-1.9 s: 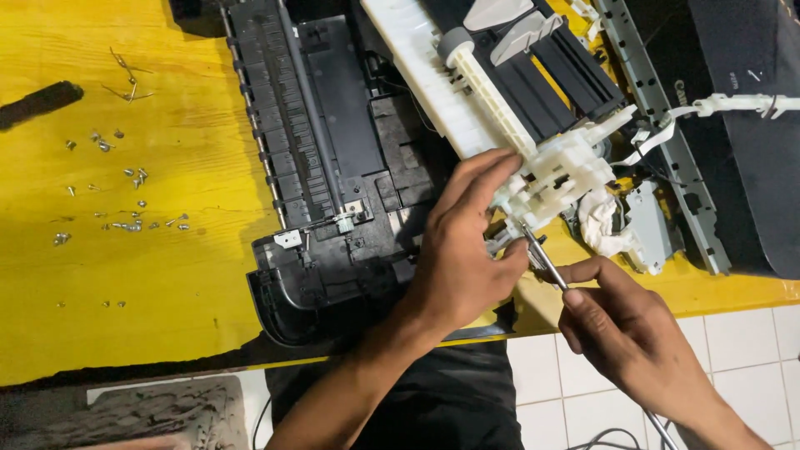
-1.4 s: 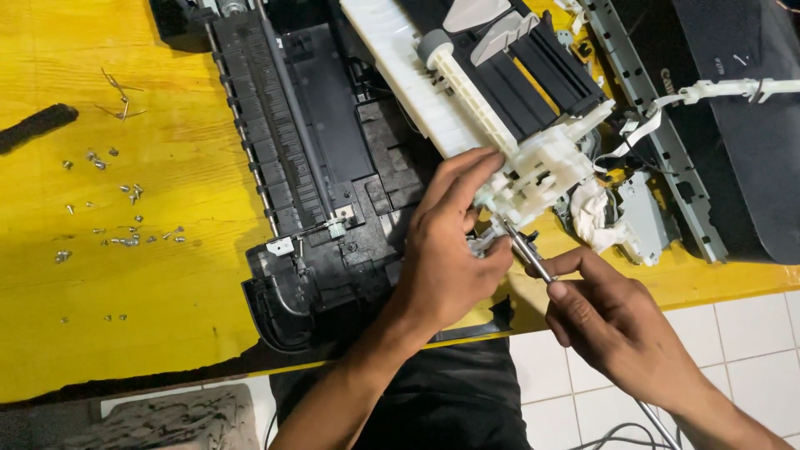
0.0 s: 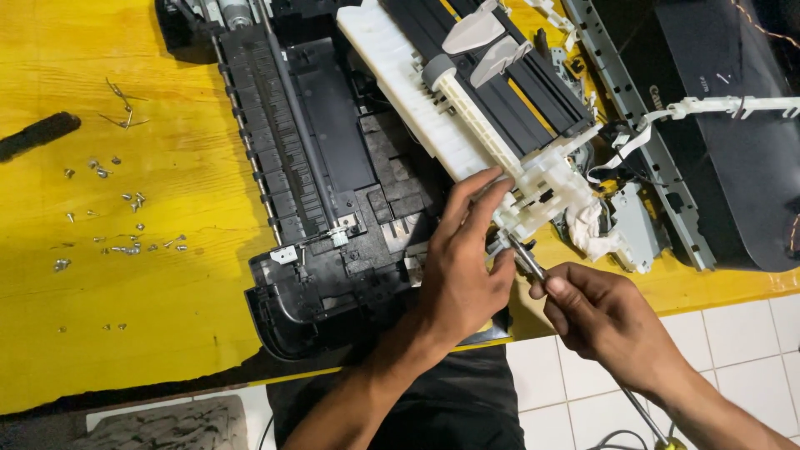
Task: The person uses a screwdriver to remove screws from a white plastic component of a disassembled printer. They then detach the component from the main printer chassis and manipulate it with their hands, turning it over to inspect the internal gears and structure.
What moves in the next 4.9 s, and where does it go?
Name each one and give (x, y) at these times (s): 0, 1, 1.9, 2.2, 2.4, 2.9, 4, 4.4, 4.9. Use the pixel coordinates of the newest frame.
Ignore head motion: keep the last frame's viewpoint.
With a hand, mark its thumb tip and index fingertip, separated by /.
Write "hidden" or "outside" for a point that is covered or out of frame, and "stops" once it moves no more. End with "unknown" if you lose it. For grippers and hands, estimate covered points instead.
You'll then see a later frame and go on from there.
long screwdriver with yellow handle: (595, 347) (600, 349) (605, 344) (609, 347) (610, 346) (610, 347) (614, 345) (613, 343) (616, 337)
white and black printer paper feed assembly: (475, 110) (476, 111) (468, 95) (464, 88) (460, 84) (462, 79) (459, 76) (461, 76) (447, 72)
left hand: (504, 245)/(509, 183) (517, 247)/(513, 185) (510, 243)/(515, 188) (511, 243)/(518, 189) (510, 242)/(519, 189) (510, 245)/(526, 203) (523, 242)/(528, 203) (516, 242)/(525, 207) (513, 237)/(519, 205)
right hand: (550, 278)/(532, 300) (541, 291)/(541, 281) (530, 285)/(537, 266) (547, 266)/(534, 278) (529, 278)/(538, 258) (541, 268)/(535, 280) (541, 276)/(553, 262) (534, 267)/(541, 285) (543, 254)/(540, 271)

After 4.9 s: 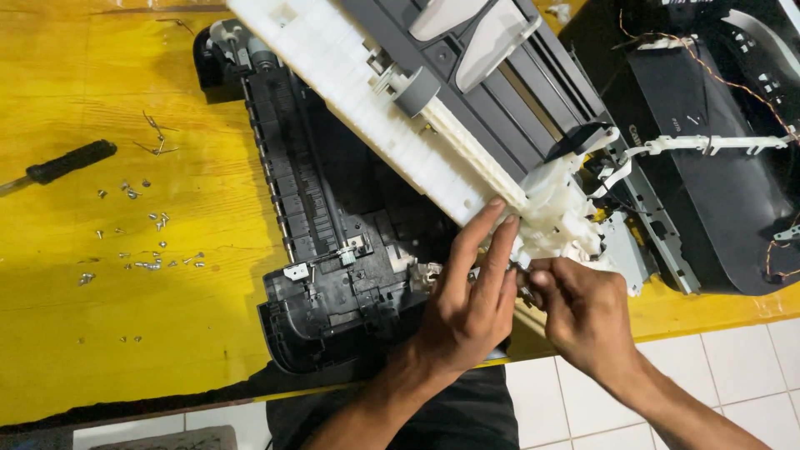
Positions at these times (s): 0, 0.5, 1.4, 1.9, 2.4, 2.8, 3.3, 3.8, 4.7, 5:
long screwdriver with yellow handle: (605, 350) (610, 309) (600, 306) (545, 228) (514, 229) stops
white and black printer paper feed assembly: (448, 110) (419, 124) (402, 99) (423, 114) (425, 138) (406, 160) (405, 182) (356, 165) (333, 154) (326, 150)
left hand: (506, 252)/(511, 221) (496, 245)/(490, 207) (475, 241)/(470, 196) (463, 259)/(424, 195) (425, 282)/(389, 213) (398, 303)/(367, 234) (409, 321)/(359, 231) (415, 341)/(327, 226) (358, 313)/(291, 232) (351, 312)/(246, 199)
right hand: (535, 271)/(533, 287) (527, 262)/(528, 258) (551, 249)/(538, 249) (514, 138)/(506, 131) (488, 154)/(493, 137) (567, 232)/(512, 173) (427, 310)/(460, 197) (410, 333)/(413, 260) (381, 320)/(392, 235) (374, 308)/(386, 240)

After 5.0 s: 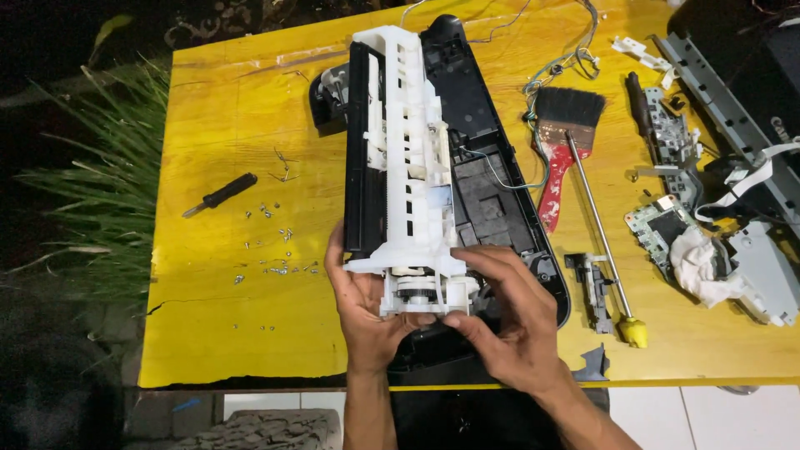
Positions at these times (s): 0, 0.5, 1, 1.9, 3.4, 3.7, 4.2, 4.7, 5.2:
white and black printer paper feed assembly: (405, 177) (402, 172) (402, 172) (394, 178) (406, 196) (440, 189) (542, 153) (554, 178) (571, 186)
left hand: (426, 319)/(343, 220) (432, 308)/(344, 220) (428, 303)/(343, 223) (403, 306)/(311, 229) (327, 271)/(372, 232) (339, 256)/(379, 226) (404, 195)/(448, 181) (414, 194)/(428, 201) (363, 181)/(367, 161)
right hand: (447, 317)/(459, 255) (450, 301)/(463, 255) (448, 295)/(462, 254) (410, 312)/(431, 255) (393, 370)/(385, 305) (451, 325)/(455, 244) (527, 274)/(435, 173) (512, 280)/(446, 161) (483, 286)/(441, 152)

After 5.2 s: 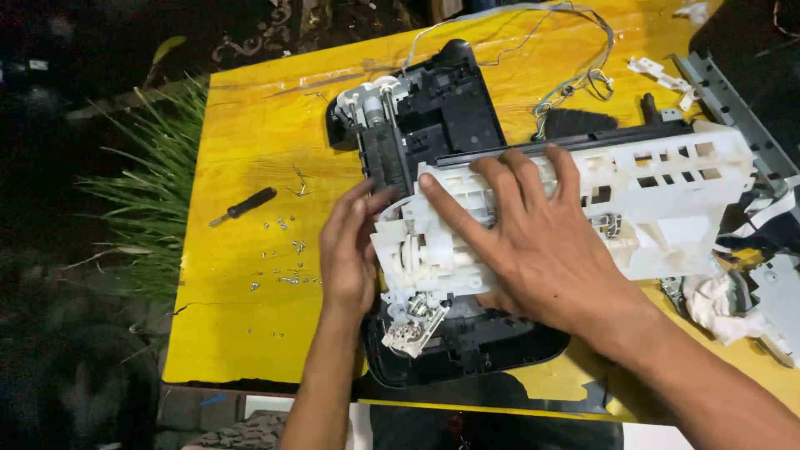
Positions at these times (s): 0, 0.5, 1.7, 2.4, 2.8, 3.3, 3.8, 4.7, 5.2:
white and black printer paper feed assembly: (562, 212) (475, 221) (638, 121) (769, 135) (780, 129) (762, 127) (786, 125) (776, 118) (767, 120)
left hand: (363, 201)/(371, 180) (423, 282)/(397, 259) (634, 136)/(577, 64) (781, 109)/outside (787, 101)/outside (756, 110)/outside outside (734, 108)/(786, 18) (732, 93)/(787, 63)
right hand: (478, 307)/(429, 178) (436, 275)/(501, 140) (592, 145)/(797, 54) outside outside outside outside outside outside

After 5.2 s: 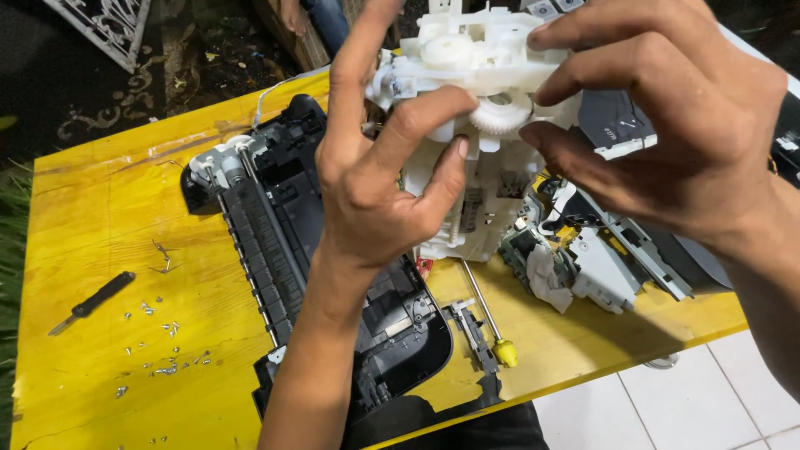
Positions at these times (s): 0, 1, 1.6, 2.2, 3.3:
white and black printer paper feed assembly: (478, 140) (456, 143) (446, 139) (476, 139) (487, 130)
left hand: (455, 123)/(471, 100) (443, 129)/(426, 59) (439, 120)/(421, 63) (451, 131)/(422, 50) (450, 129)/(432, 52)
right hand: (524, 113)/(561, 90) (492, 131)/(479, 92) (491, 122)/(498, 82) (509, 127)/(555, 58) (511, 137)/(549, 43)

